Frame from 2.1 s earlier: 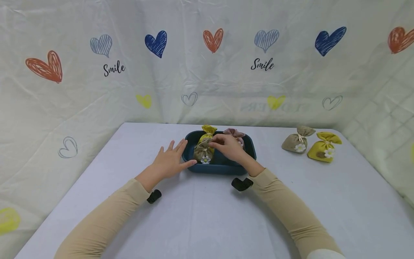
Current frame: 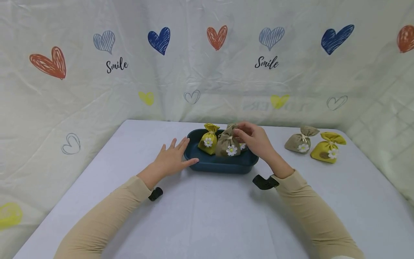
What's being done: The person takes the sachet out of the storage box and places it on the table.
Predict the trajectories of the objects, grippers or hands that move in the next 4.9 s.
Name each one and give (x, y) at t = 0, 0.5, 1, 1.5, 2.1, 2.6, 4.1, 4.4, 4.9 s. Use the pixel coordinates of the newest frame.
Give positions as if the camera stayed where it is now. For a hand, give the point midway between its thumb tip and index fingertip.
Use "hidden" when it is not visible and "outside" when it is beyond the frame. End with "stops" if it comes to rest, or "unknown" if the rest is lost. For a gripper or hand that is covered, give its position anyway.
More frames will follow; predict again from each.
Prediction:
brown sachet with white daisy: (228, 145) (237, 142) (244, 143) (255, 140) (273, 140) (292, 139) (334, 144) (343, 146) (352, 149)
right hand: (240, 130) (250, 127) (258, 127) (271, 126) (291, 125) (312, 124) (359, 129) (368, 130) (378, 132)

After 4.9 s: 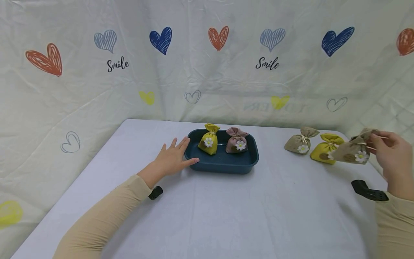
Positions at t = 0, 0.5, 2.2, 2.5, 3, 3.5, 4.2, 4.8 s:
brown sachet with white daisy: (352, 150) (358, 154) hidden (356, 162) stops

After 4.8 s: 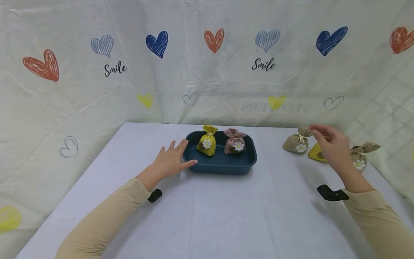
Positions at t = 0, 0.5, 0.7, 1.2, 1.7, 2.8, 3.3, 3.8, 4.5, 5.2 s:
pink sachet with white daisy: (234, 144) (234, 144) (234, 144) (234, 144) (234, 144) (234, 145) (235, 144) (238, 141) (243, 138) (252, 136)
right hand: (318, 129) (291, 131) (279, 133) (259, 135) (251, 134) (247, 135) (247, 132) (250, 126) (256, 123) (266, 121)

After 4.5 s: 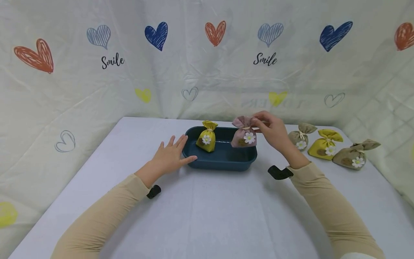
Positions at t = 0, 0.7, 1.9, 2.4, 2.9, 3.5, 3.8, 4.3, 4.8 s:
pink sachet with white daisy: (244, 135) (253, 133) (274, 136) (283, 137) (289, 142) (296, 147) (300, 149) (302, 154) (305, 157)
right hand: (257, 119) (268, 118) (291, 121) (302, 123) (308, 128) (315, 133) (319, 136) (320, 140) (325, 143)

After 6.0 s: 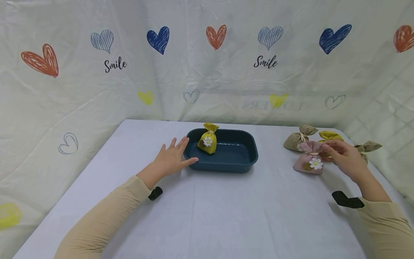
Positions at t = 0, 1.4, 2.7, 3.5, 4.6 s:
right hand: (327, 148) (330, 135) (271, 137) (247, 136) (225, 134)

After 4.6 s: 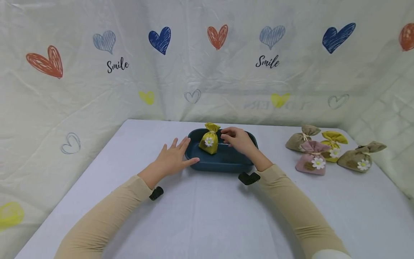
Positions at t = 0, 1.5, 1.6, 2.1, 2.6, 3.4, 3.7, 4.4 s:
yellow sachet with white daisy: (209, 141) (208, 141) (208, 142) (211, 142) (215, 142) (228, 142) (233, 140) (249, 140)
right hand: (226, 134) (220, 130) (219, 129) (221, 129) (227, 128) (240, 128) (246, 126) (264, 124)

